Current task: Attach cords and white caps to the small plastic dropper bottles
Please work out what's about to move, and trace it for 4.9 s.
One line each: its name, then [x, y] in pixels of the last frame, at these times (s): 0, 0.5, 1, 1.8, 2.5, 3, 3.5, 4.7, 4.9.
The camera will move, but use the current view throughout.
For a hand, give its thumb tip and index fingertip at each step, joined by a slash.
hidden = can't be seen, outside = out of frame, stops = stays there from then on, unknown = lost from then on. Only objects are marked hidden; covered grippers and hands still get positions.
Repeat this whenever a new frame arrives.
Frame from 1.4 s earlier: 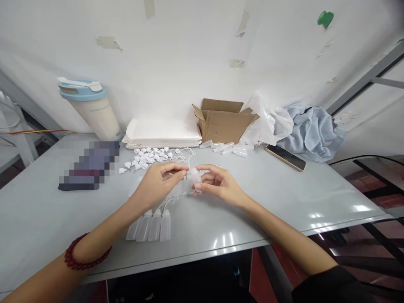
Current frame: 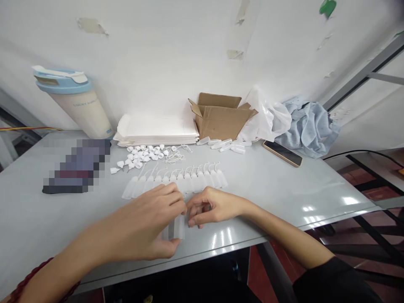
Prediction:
small translucent dropper bottle: hidden hidden hidden hidden [222, 148] [220, 148] [224, 151] [176, 164] [177, 166]
white cap with cord: hidden hidden hidden hidden hidden [160, 150] [163, 151] [165, 156] [166, 159]
left hand: [174, 232]/[173, 227] [169, 237]/[173, 229] [176, 223]/[172, 217] [168, 164]/[178, 164] [161, 157]/[175, 150] [157, 156]/[162, 156] [159, 152]/[164, 153] [167, 158]/[162, 151] [165, 158]/[161, 153]
right hand: [191, 231]/[184, 223] [190, 232]/[177, 223] [189, 235]/[175, 218] [227, 148]/[224, 148] [227, 151]/[219, 145] [221, 149]/[215, 145] [225, 153]/[220, 148] [175, 175]/[169, 159] [176, 172]/[171, 156]

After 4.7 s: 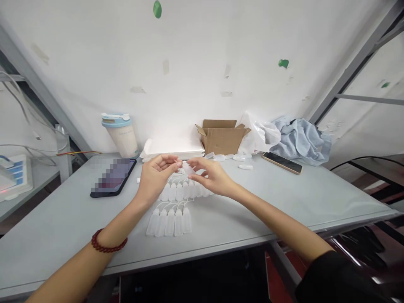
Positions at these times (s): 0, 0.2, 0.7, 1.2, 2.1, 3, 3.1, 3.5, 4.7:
small translucent dropper bottle: [188, 169] [189, 172] [192, 173] [193, 175] [192, 175] [197, 183] [199, 188] [202, 219] [195, 221]
white cap with cord: [181, 163] [181, 165] [186, 166] [188, 168] [189, 170] [196, 172] hidden hidden hidden
left hand: [182, 164]/[178, 160] [181, 164]/[177, 162] [189, 170]/[185, 167] [192, 174]/[188, 169] [194, 174]/[188, 167] [198, 188]/[200, 176] [200, 195]/[201, 182] [204, 234]/[205, 214] [195, 234]/[194, 218]
right hand: [187, 178]/[183, 166] [188, 176]/[185, 164] [193, 178]/[187, 167] [191, 180]/[186, 170] [186, 181]/[189, 176] [193, 175]/[195, 176] [194, 184]/[199, 184] [209, 217]/[213, 218] [203, 224]/[204, 222]

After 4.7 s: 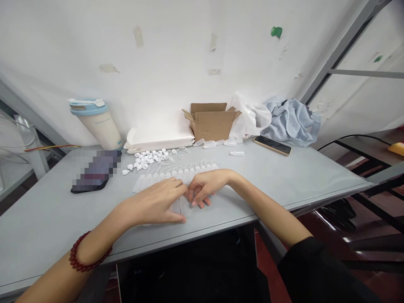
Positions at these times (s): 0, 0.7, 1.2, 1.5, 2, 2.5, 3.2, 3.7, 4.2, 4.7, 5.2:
small translucent dropper bottle: [237, 153] [237, 153] [237, 153] [237, 153] [233, 152] [225, 150] [191, 156] [184, 159] stops
white cap with cord: hidden hidden hidden hidden hidden [167, 158] [172, 161] [175, 163] [177, 164] stops
left hand: [186, 218]/[184, 204] [188, 219]/[185, 201] [191, 214]/[183, 197] [171, 165]/[170, 168] [166, 167]/[168, 170] [168, 162]/[171, 155] [173, 162]/[180, 152] [176, 167]/[183, 156] [179, 166]/[184, 159] stops
right hand: [193, 209]/[195, 207] [193, 211]/[197, 209] [194, 212]/[191, 210] [200, 183]/[196, 183] [237, 156]/[230, 151] [228, 155]/[224, 151] [197, 159]/[194, 155] [193, 163]/[186, 152] [190, 164]/[185, 158] stops

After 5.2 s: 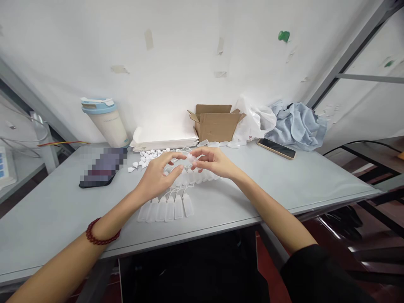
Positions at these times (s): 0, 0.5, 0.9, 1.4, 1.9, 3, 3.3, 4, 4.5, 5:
small translucent dropper bottle: [188, 161] [188, 162] [187, 160] [189, 166] [189, 166] [191, 169] [192, 168] [199, 203] [196, 204] [195, 204]
white cap with cord: [183, 162] [184, 158] [185, 155] [185, 157] [185, 156] [189, 160] [191, 158] hidden hidden hidden
left hand: [183, 166]/[187, 159] [185, 168]/[190, 160] [185, 165]/[187, 157] [191, 172]/[190, 156] [191, 173]/[191, 154] [190, 175]/[192, 157] [192, 174]/[195, 160] [202, 217]/[201, 198] [199, 217]/[196, 203] [197, 216]/[195, 204]
right hand: [192, 164]/[188, 158] [192, 163]/[188, 158] [192, 162]/[187, 159] [191, 163]/[184, 162] [189, 162]/[183, 161] [189, 158]/[185, 165] [190, 157]/[185, 165] [203, 196]/[209, 202] [201, 206]/[208, 205] [202, 211]/[209, 210]

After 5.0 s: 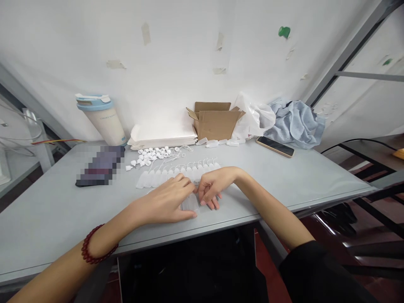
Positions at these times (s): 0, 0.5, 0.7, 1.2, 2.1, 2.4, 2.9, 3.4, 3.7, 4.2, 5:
small translucent dropper bottle: [212, 144] [212, 144] [212, 144] [212, 145] [210, 145] [207, 145] [201, 146] [191, 153] stops
left hand: [196, 214]/[194, 202] [199, 215]/[194, 201] [197, 186]/[193, 183] [168, 158]/[173, 158] [170, 152]/[177, 153] [162, 147]/[173, 147] [161, 147]/[171, 150] [171, 151]/[175, 151] [176, 157]/[177, 154] stops
right hand: [201, 209]/[208, 208] [201, 211]/[206, 209] [195, 186]/[202, 190] [218, 146]/[214, 143] [215, 150]/[211, 146] [213, 146]/[209, 142] [207, 146]/[203, 143] [199, 154]/[196, 151] stops

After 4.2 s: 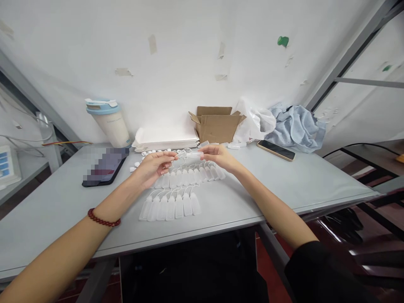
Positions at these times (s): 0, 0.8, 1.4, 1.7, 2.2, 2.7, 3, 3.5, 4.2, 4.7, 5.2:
small translucent dropper bottle: [193, 157] [192, 157] [189, 162] [189, 164] [188, 167] [188, 163] [190, 159] [190, 167] [195, 173] [206, 200] [205, 206]
white cap with cord: [181, 157] [181, 157] [182, 162] [181, 164] [182, 162] [181, 158] [186, 151] [189, 159] [194, 164] [205, 191] hidden
left hand: [177, 159]/[177, 156] [178, 161]/[178, 157] [184, 163]/[182, 166] [183, 161]/[180, 168] [185, 161]/[180, 169] [181, 155]/[179, 166] [186, 164]/[183, 154] [193, 173]/[193, 158] [198, 181]/[197, 166] [211, 212]/[209, 195] [210, 220]/[206, 203]
right hand: [201, 157]/[198, 154] [201, 157]/[197, 155] [198, 162]/[194, 160] [195, 166]/[193, 163] [190, 173]/[185, 162] [191, 166]/[183, 158] [193, 160]/[185, 154] [191, 164]/[184, 164] [191, 170]/[187, 174] [206, 197]/[215, 202] [207, 202]/[213, 203]

